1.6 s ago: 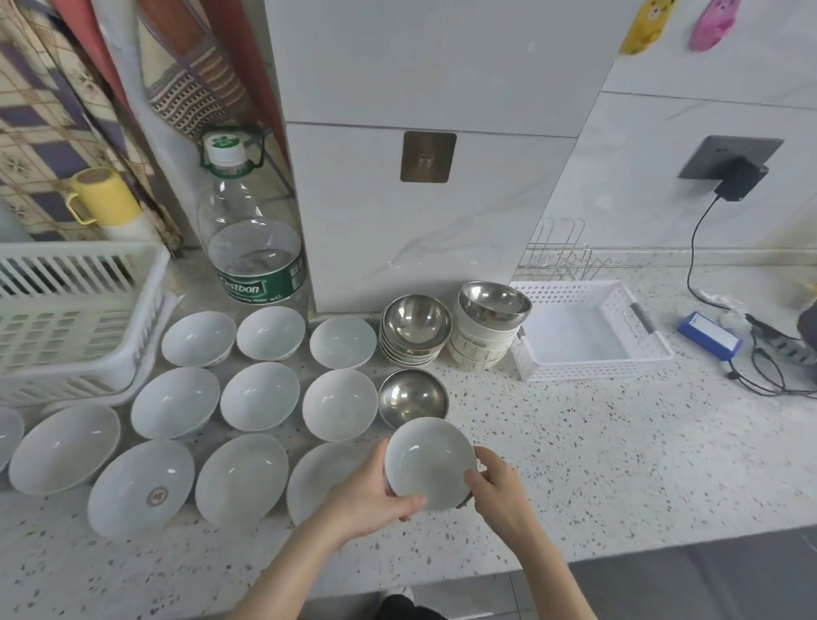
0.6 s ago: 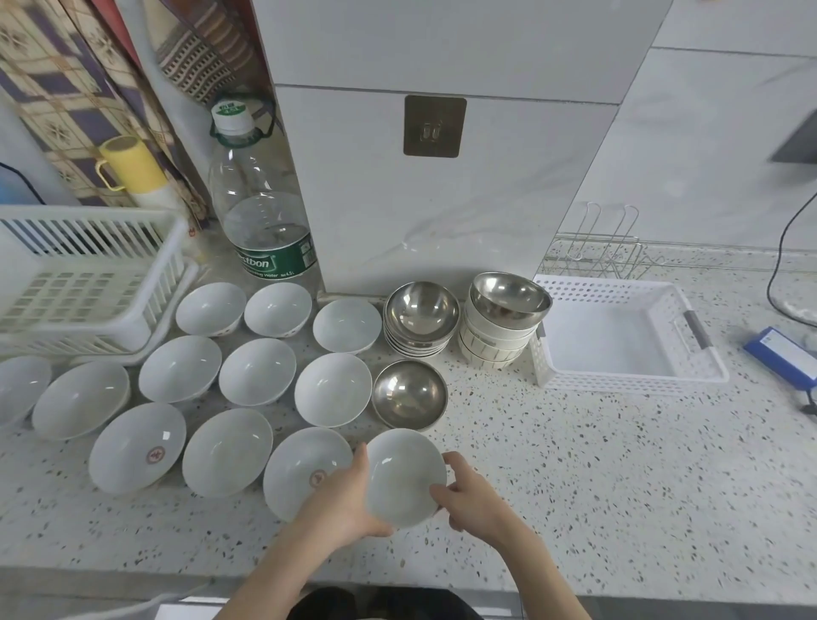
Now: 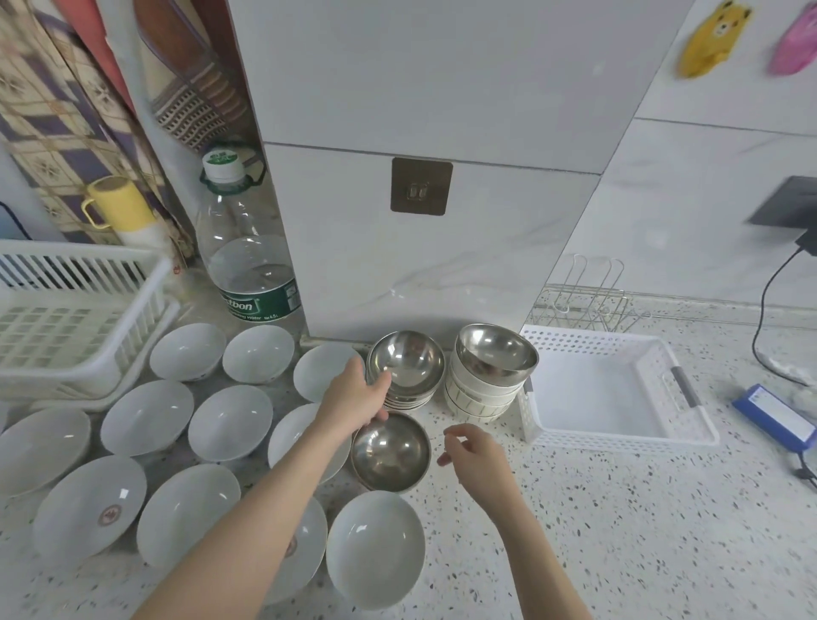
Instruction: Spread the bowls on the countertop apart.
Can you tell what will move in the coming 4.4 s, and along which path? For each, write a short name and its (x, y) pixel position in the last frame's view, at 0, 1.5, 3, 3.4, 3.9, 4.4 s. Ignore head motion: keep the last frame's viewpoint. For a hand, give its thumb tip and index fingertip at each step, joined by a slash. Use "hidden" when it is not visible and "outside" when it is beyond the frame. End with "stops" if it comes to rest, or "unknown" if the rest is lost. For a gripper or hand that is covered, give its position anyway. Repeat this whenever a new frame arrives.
stainless steel bowl: (406, 362) (286, 400) (421, 451) (489, 468) (480, 472) (467, 455)
white ceramic bowl: hidden (407, 368) (541, 464) (600, 490) (563, 490) (547, 485)
left hand: (389, 370)/(365, 363) (267, 426)/(265, 391) (388, 478)/(393, 432) (467, 496)/(458, 451) (462, 494)/(444, 441) (452, 480)/(432, 428)
right hand: (451, 438)/(441, 431) (424, 391)/(432, 380) (571, 523)/(563, 500) (642, 548)/(630, 524) (604, 543)/(591, 520) (589, 532)/(580, 506)

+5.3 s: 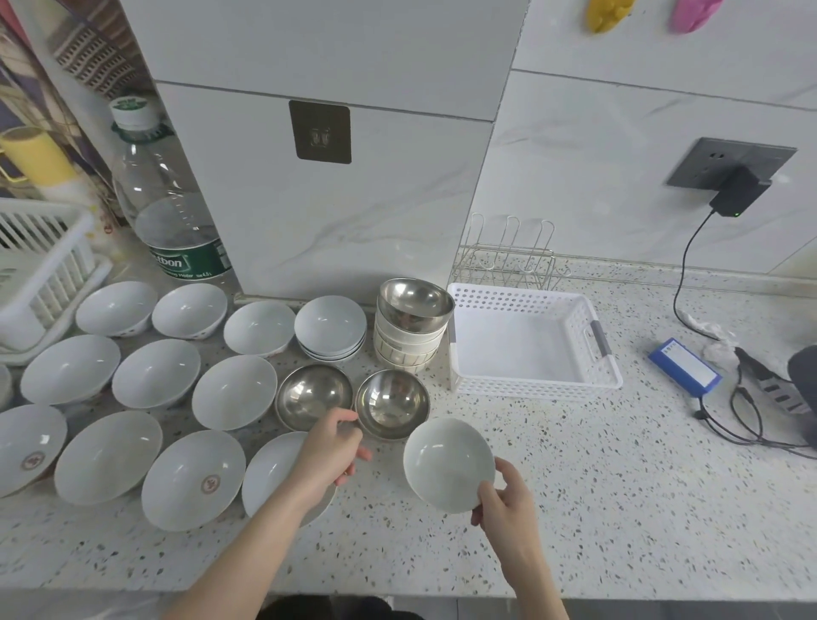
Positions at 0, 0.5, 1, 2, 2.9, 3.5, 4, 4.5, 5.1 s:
white ceramic bowl: (448, 464) (394, 489) (390, 488) (378, 484) stops
bluish white ceramic bowl: (329, 323) (329, 323) (329, 323) (329, 323) (328, 323) (243, 328) (227, 339) (215, 338) (279, 357)
small bluish white ceramic bowl: hidden hidden hidden hidden hidden (326, 326) (333, 330) (329, 326) (386, 358)
left hand: (352, 435)/(357, 413) (302, 431)/(310, 416) (296, 432)/(305, 414) (308, 342)/(287, 336) (300, 335)/(312, 300) (223, 357)/(229, 321) (205, 366)/(212, 329) (198, 371)/(205, 336) (264, 393)/(266, 356)
right hand: (483, 488)/(479, 459) (425, 519)/(420, 489) (421, 518)/(420, 482) (407, 393)/(400, 395) (362, 389)/(350, 386) (344, 343)/(339, 357) (353, 352)/(360, 353) (355, 346)/(353, 347) (418, 384)/(403, 381)

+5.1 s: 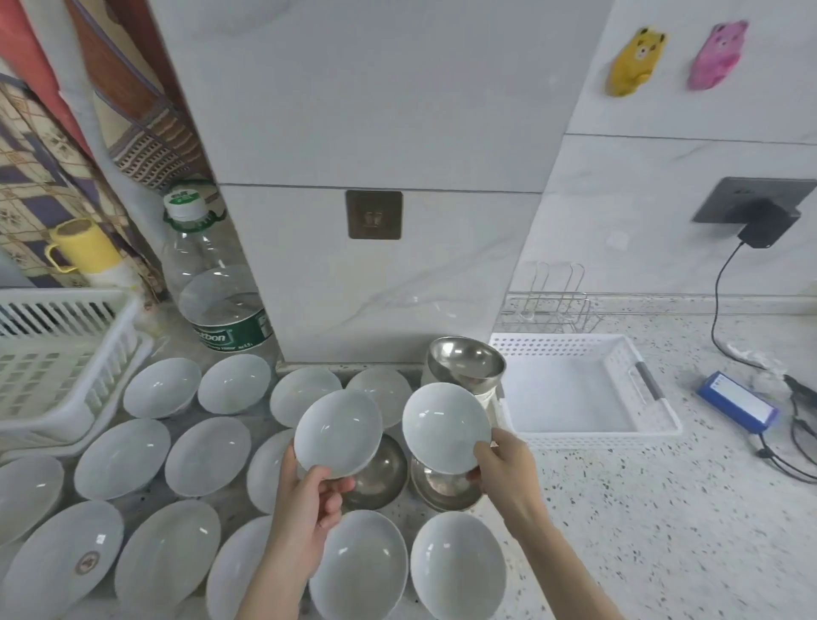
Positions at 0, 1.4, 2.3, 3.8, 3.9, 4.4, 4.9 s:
bluish white ceramic bowl: (338, 433) (421, 475) (561, 568) (554, 580) stops
small bluish white ceramic bowl: (447, 427) (528, 480) stops
left hand: (327, 474)/(325, 433) (413, 517)/(403, 469) (523, 594)/(529, 527) outside/(504, 517) (534, 556)/(495, 497) (450, 357)/(415, 347) (439, 353)/(436, 338)
right hand: (483, 452)/(467, 450) (560, 498)/(552, 489) (596, 569)/(579, 558) (596, 517)/(591, 523) (600, 481)/(593, 486) (548, 434)/(534, 434) (540, 431)/(524, 422)

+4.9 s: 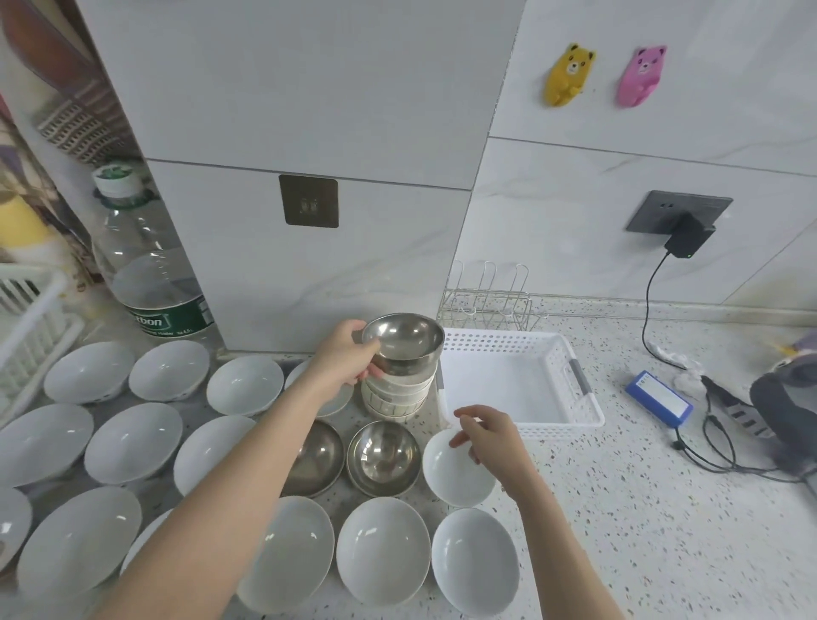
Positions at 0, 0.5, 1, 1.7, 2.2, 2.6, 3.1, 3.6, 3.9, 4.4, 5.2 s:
stainless steel bowl: (403, 343) (302, 362) (281, 386) (376, 422) (454, 451) (463, 463) (521, 496) (572, 552) (570, 560) (567, 559) (564, 557)
cream white bowl: hidden (401, 358) (398, 362) (545, 432) (538, 472) (530, 467) stops
left hand: (374, 342)/(373, 328) (278, 371)/(278, 366) (252, 402)/(254, 389) (352, 449)/(353, 424) (428, 480)/(421, 448) (434, 498)/(436, 465) (479, 514)/(481, 470) (556, 555)/(533, 503) (574, 612)/(529, 514) (550, 599)/(521, 508) (391, 397)/(370, 400)
right hand: (467, 418)/(454, 411) (418, 369)/(431, 378) (431, 380)/(428, 371) (575, 476)/(569, 441) (574, 505)/(564, 466) (565, 497)/(556, 458) (565, 478)/(562, 476) (596, 552)/(590, 555) (594, 561)/(589, 568) (587, 557)/(572, 550) (537, 456)/(532, 444)

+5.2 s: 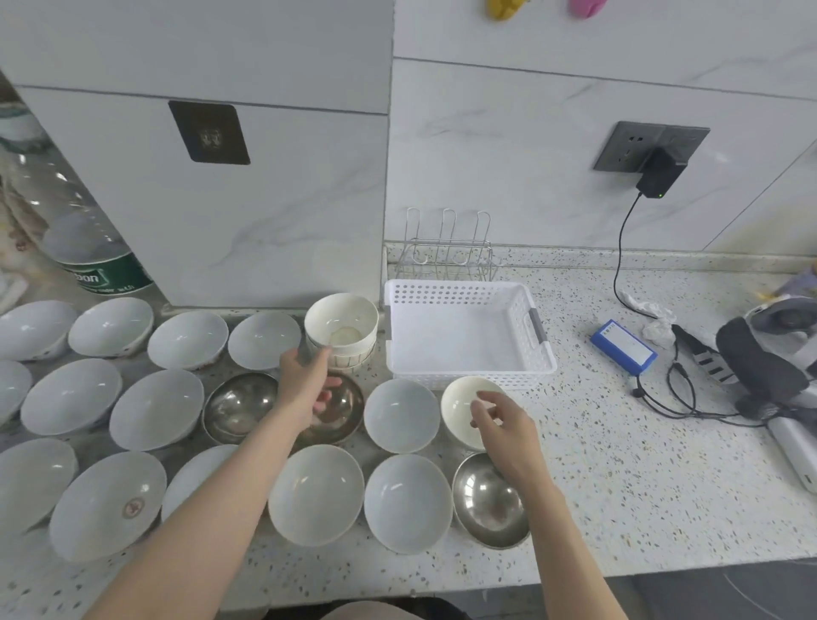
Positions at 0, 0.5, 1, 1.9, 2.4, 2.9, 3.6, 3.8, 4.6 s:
cream white bowl: (341, 323) (342, 323) (321, 312) (213, 349) (298, 346) (443, 370) (472, 390) (479, 391) (582, 463)
pale yellow bowl: hidden hidden (337, 347) (335, 335) (420, 307) (588, 398) (553, 412) stops
left hand: (331, 347)/(313, 351) (320, 335)/(325, 321) (297, 335)/(307, 312) (198, 374)/(205, 352) (290, 373)/(288, 351) (435, 399)/(431, 377) (460, 422)/(453, 387) (463, 422)/(460, 388) (552, 470)/(550, 421)
right hand: (474, 402)/(473, 391) (423, 418)/(422, 409) (394, 388)/(390, 380) (367, 360)/(367, 353) (452, 344)/(440, 324) (613, 432)/(610, 403) (580, 442)/(573, 409) (577, 439)/(568, 408) (618, 476)/(600, 457)

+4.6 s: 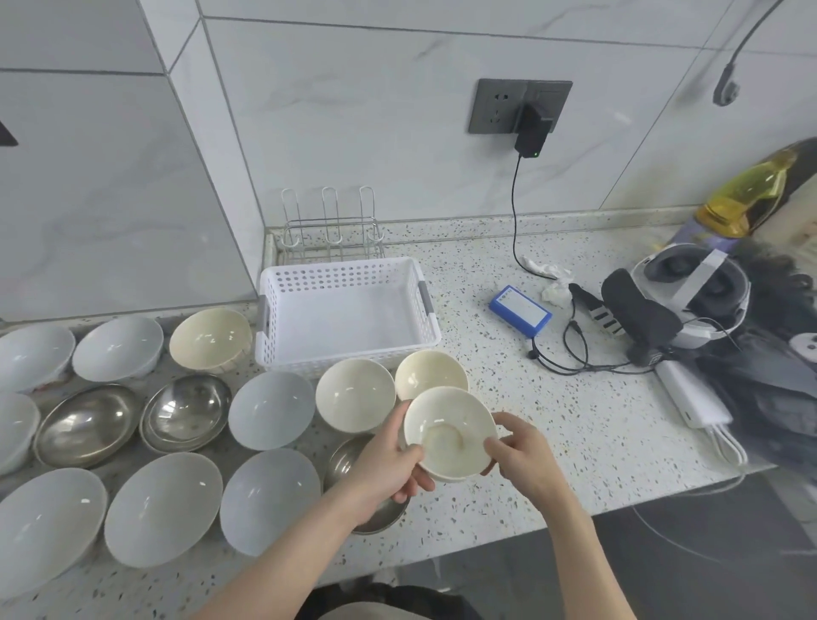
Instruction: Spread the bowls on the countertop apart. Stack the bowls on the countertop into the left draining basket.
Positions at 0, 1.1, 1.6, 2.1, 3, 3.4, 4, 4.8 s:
cream white bowl: (449, 433) (459, 462) (450, 464) (450, 464) hidden hidden hidden hidden
left hand: (419, 445)/(421, 395) (448, 501)/(429, 431) (356, 442)/(360, 445) outside outside outside outside outside
right hand: (486, 441)/(472, 424) (491, 466)/(476, 445) (454, 411)/(454, 396) (27, 533)/(9, 528) outside outside outside outside

